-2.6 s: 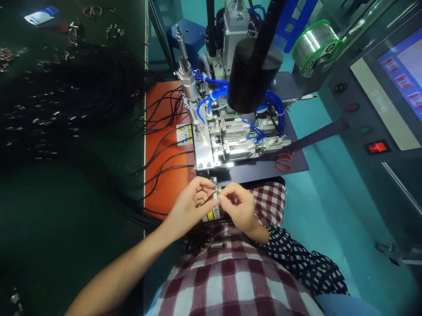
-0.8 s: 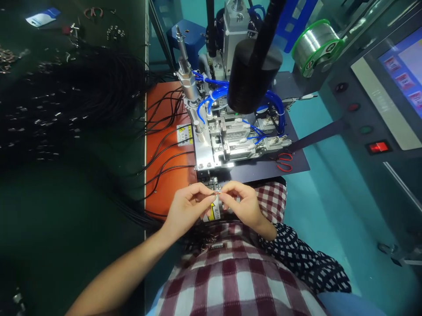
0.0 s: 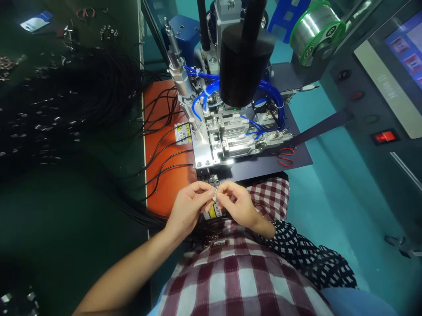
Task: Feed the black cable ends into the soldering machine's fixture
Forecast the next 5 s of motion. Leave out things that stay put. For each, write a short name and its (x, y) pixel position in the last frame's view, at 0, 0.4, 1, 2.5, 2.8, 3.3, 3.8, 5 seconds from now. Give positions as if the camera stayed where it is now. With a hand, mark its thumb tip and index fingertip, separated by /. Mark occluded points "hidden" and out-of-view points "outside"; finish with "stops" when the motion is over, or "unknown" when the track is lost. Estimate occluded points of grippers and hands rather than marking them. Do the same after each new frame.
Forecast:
black cable: (194, 199) (192, 198) (192, 197) (192, 185) stops
left hand: (217, 190)/(213, 192) (215, 187)/(212, 192) (216, 188)/(212, 189) (203, 187)/(212, 179) (204, 187)/(212, 179) (203, 185)/(211, 179) (201, 183)/(208, 181) (201, 184)/(209, 181)
right hand: (216, 194)/(219, 198) (216, 190)/(216, 191) (216, 188)/(218, 192) (217, 175)/(219, 178) stops

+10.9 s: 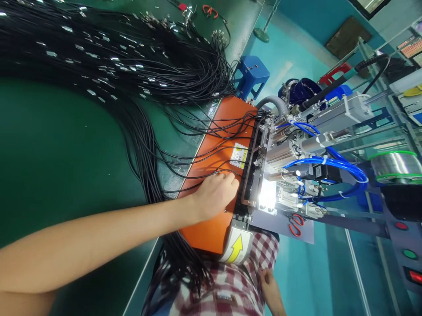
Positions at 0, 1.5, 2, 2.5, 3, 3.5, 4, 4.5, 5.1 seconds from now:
black cable: hidden (193, 258) (216, 269) (220, 274) (220, 265) (232, 254) (233, 249) (230, 250) (238, 253)
left hand: (224, 186)/(228, 191) (195, 261)/(197, 263) (214, 269)/(209, 270) (227, 283)/(227, 283) (240, 284)/(237, 281) (261, 266)/(256, 264) (258, 255)/(258, 253) (256, 254)/(255, 252) (255, 250)/(253, 251)
right hand: (259, 269)/(262, 279) (261, 280)/(261, 286) outside/(250, 279) (247, 285)/(238, 282) (252, 282)/(246, 286) (263, 260)/(259, 265) (266, 253)/(257, 256) (269, 252)/(260, 265) (275, 258)/(265, 253)

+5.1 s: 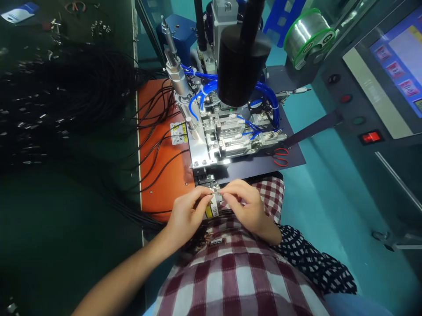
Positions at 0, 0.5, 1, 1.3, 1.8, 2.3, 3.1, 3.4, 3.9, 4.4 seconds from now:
left hand: (210, 197)/(212, 198) (210, 198)/(212, 198) (214, 198)/(213, 193) (212, 196)/(212, 198) (210, 196)/(208, 198) (213, 203)/(214, 208) (211, 200)/(213, 201) (212, 197)/(211, 199) (212, 195)/(211, 196) (211, 193)/(208, 196)
right hand: (226, 194)/(218, 194) (220, 188)/(221, 195) (213, 197)/(215, 200) (212, 199)/(216, 204) (219, 193)/(218, 198) (220, 198)/(215, 208) (221, 195)/(221, 197) (214, 197)/(217, 198) (211, 198)/(213, 203) (213, 194)/(214, 194)

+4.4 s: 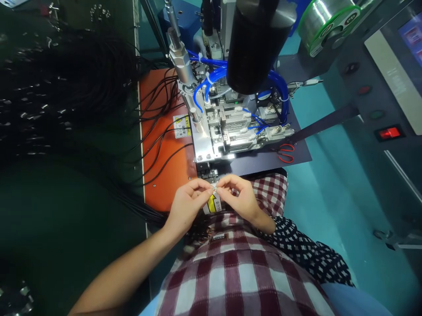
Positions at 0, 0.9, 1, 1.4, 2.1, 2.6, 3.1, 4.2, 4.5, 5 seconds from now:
black cable: (193, 196) (193, 195) (193, 196) (193, 196) (193, 196) (194, 197) (188, 182) stops
left hand: (215, 188)/(212, 191) (214, 188)/(211, 191) (213, 188)/(211, 191) (214, 187)/(211, 191) (214, 188)/(212, 191) (217, 193)/(217, 192) (201, 179)/(211, 174) stops
right hand: (217, 189)/(218, 189) (214, 190)/(217, 190) (214, 190)/(216, 190) (213, 190)/(217, 191) (216, 187)/(215, 190) (219, 187)/(223, 192) (217, 170)/(220, 174) stops

